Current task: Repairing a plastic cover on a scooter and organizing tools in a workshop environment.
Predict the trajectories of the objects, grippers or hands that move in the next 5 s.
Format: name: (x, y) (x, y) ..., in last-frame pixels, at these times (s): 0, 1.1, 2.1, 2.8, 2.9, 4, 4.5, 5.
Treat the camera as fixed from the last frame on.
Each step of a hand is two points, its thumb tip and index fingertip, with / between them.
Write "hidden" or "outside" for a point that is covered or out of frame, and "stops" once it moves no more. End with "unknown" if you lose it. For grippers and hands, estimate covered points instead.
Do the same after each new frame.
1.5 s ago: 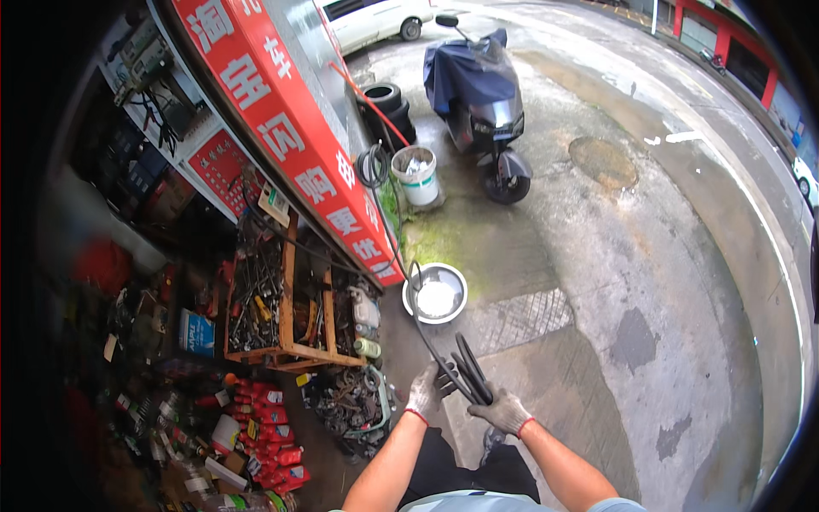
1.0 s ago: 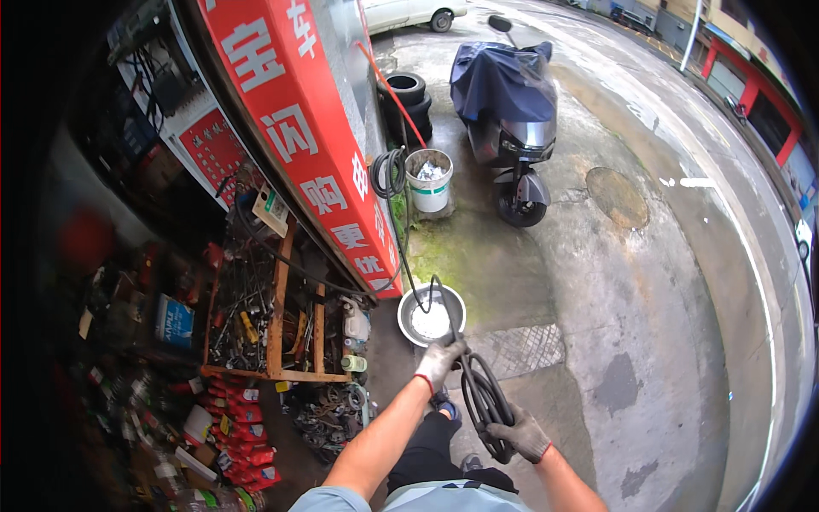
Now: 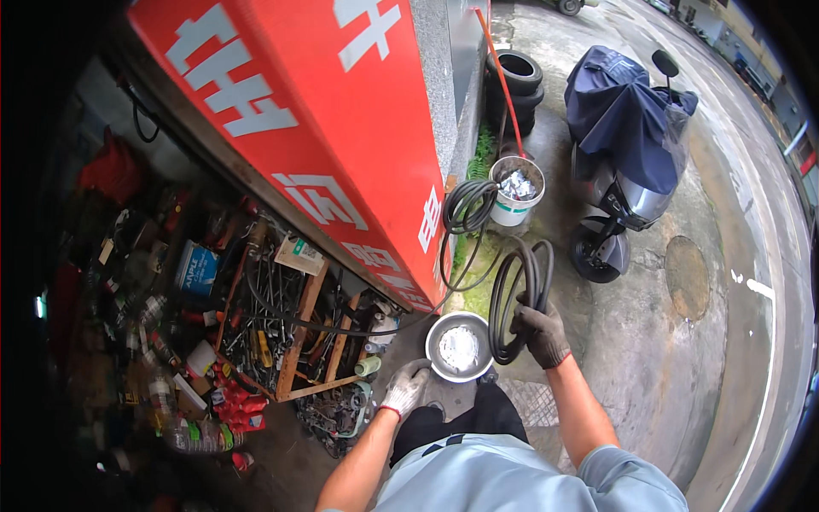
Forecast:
coiled black air hose: (520, 301) (721, 351) (556, 353) (581, 294) (584, 293) (469, 214) (380, 252) hidden
left hand: (425, 372)/(428, 365) (534, 301)/(531, 296) (553, 368)/(551, 347) (547, 355)/(543, 333) (532, 353)/(529, 336) (400, 462)/(395, 462) (364, 454)/(365, 453) (357, 463)/(357, 461)
right hand: (524, 313)/(522, 298) (771, 384)/(768, 359) (571, 362)/(556, 351) (615, 325)/(614, 302) (621, 328)/(619, 301) (481, 205)/(476, 174) (305, 293)/(292, 276) (245, 246)/(242, 233)

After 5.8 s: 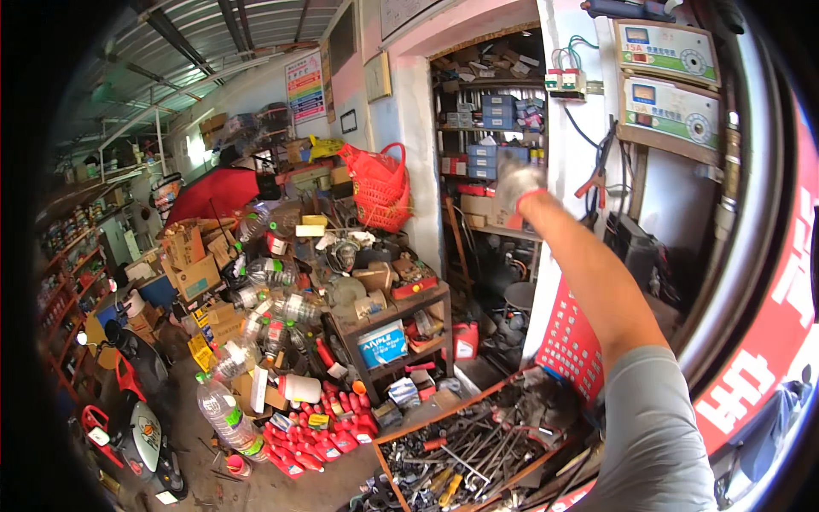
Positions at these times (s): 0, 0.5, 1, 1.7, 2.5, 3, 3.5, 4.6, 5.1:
left hand: outside (337, 498)/(341, 498) outside outside outside outside (218, 504)/(216, 503) (217, 495)/(220, 498) (217, 493)/(218, 493)
right hand: (510, 187)/(505, 160) (519, 98)/(518, 81) (437, 190)/(424, 162) outside (203, 481)/(207, 483) outside (221, 460)/(220, 460) (216, 468)/(217, 468) (224, 497)/(225, 497)

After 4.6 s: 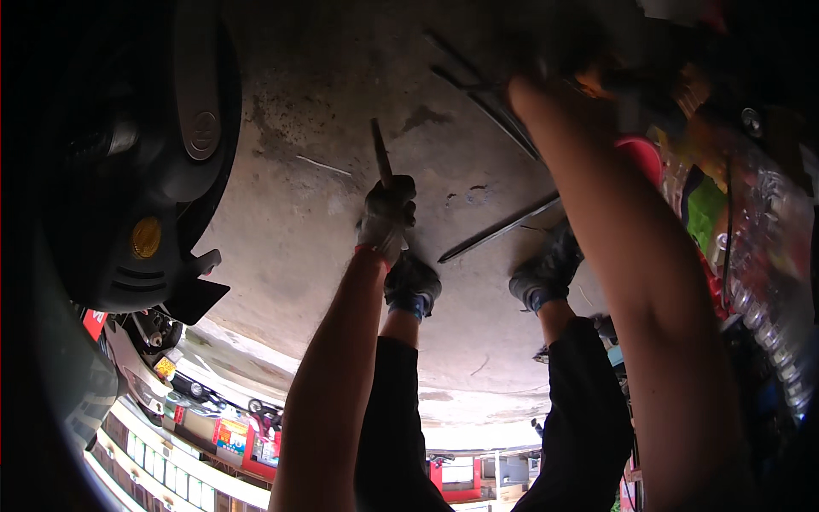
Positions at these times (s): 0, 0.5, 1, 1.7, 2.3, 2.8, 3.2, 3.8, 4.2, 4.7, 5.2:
bunch of hand tools (red-handled pliers and wrenches): (386, 179) (401, 213) (418, 226) (498, 200) (603, 108) (610, 119) (587, 132) (490, 236) (499, 249) (469, 273) (507, 349)
long metal pry bar: (502, 227) (502, 227) (488, 227) (483, 169) stops
orange and black impact wrench: (621, 83) (621, 83) (621, 83) (621, 83) (629, 67) (628, 70) (706, 124) stops
red plastic funnel: (639, 160) (639, 160) (639, 160) (639, 160) (639, 160) (639, 160) (639, 160) (639, 160) (629, 175) (652, 245) (651, 245)
left hand: (411, 185)/(411, 186) (429, 206)/(438, 206) (430, 227)/(422, 241) (527, 203)/(517, 212) (665, 89)/(624, 63) (669, 92)/(642, 79) (636, 92)/(609, 80) (509, 241)/(498, 249) (513, 257)/(499, 267) (470, 295)/(455, 283) (501, 365)/(482, 361)
right hand: (468, 45)/(456, 34) (471, 253)/(469, 238) (494, 211)/(502, 209) (677, 91)/(677, 76) (644, 14)/(637, 3) (657, 2)/outside (668, 214)/(666, 209) (604, 235)/(609, 234) (613, 191)/(602, 196) (624, 254)/(617, 256) (607, 318)/(604, 321)

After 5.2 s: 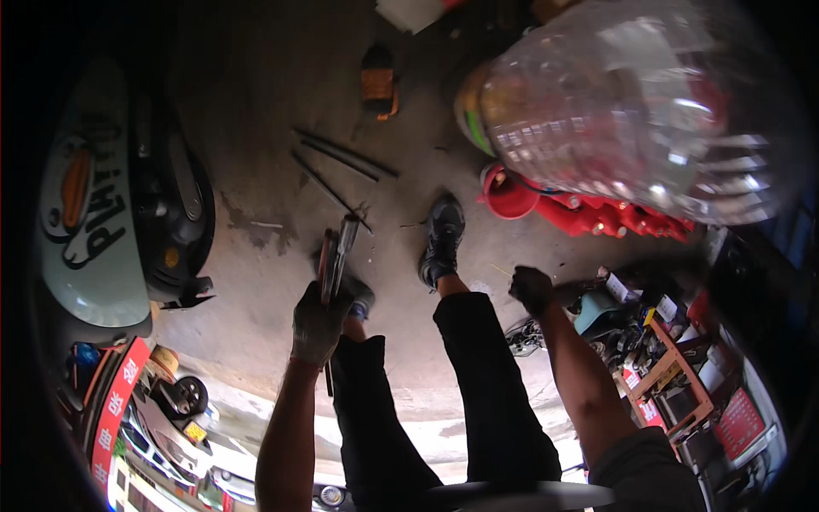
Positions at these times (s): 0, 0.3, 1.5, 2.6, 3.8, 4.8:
bunch of hand tools (red-handled pliers and wrenches): (333, 275) (323, 327) (685, 290) (750, 297) (724, 293) (759, 308)
left hand: (349, 297)/(336, 296) (351, 337)/(334, 338) (643, 327)/(643, 317) (742, 319)/(737, 314) (720, 312)/(720, 295) (750, 324)/(742, 320)
right hand: (517, 275)/(516, 279) (554, 349)/(553, 345) (690, 357)/(687, 349) (750, 230)/(745, 230) (647, 341)/(645, 340) (735, 346)/(736, 335)

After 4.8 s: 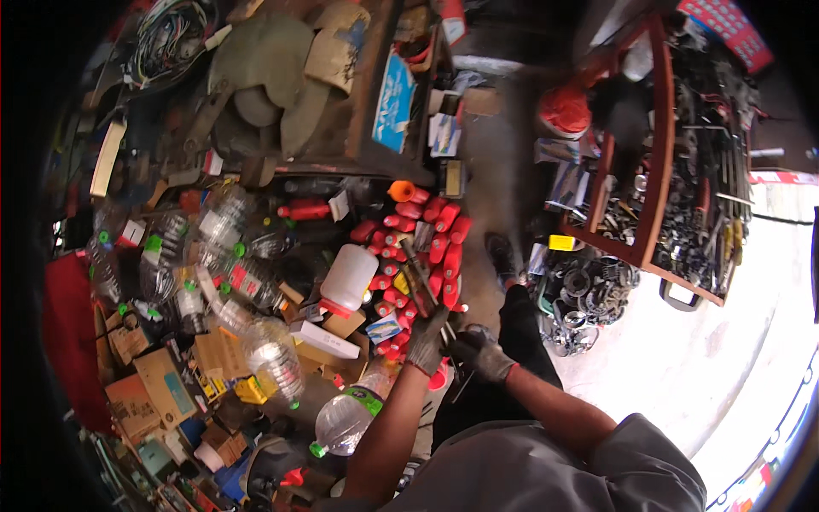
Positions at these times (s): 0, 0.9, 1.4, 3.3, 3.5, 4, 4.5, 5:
bunch of hand tools (red-handled pliers and wrenches): (424, 294) (709, 183) (714, 170) hidden hidden hidden hidden hidden
left hand: (445, 307)/(449, 308) (468, 342)/(488, 325) (451, 350)/(453, 348) (486, 434)/(485, 431) (511, 445)/(511, 442) (513, 456)/(512, 455) (494, 491)/(497, 488) (467, 502)/(468, 503)
right hand: (456, 354)/(451, 346) (694, 202)/(699, 213) (701, 175)/(715, 190) (433, 274)/(427, 272) (431, 289)/(434, 287) (454, 404)/(456, 395) (407, 427)/(407, 418) (343, 469)/(342, 465)

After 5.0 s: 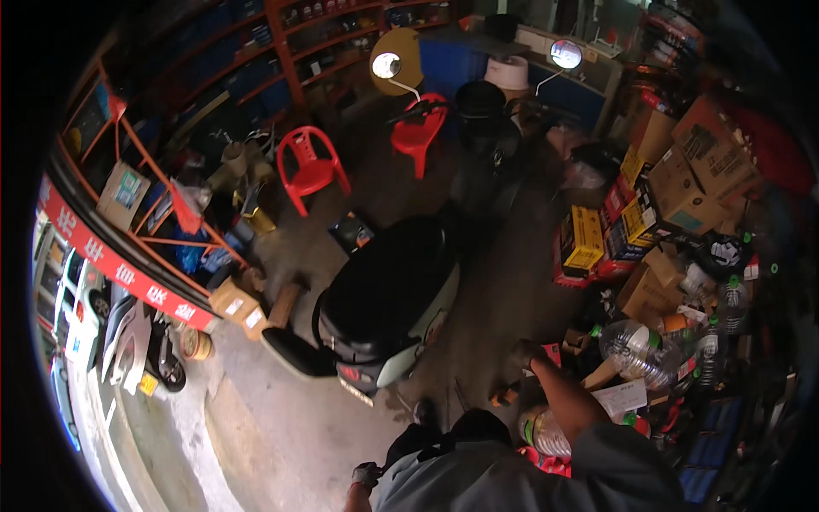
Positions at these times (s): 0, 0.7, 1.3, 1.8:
left hand: (380, 461)/(382, 464) (387, 388)/(390, 389) (411, 400)/(413, 397) (415, 410)/(414, 409)
right hand: (521, 346)/(521, 344) (562, 129)/(572, 102) (566, 122)/(569, 111) (565, 129)/(567, 109)

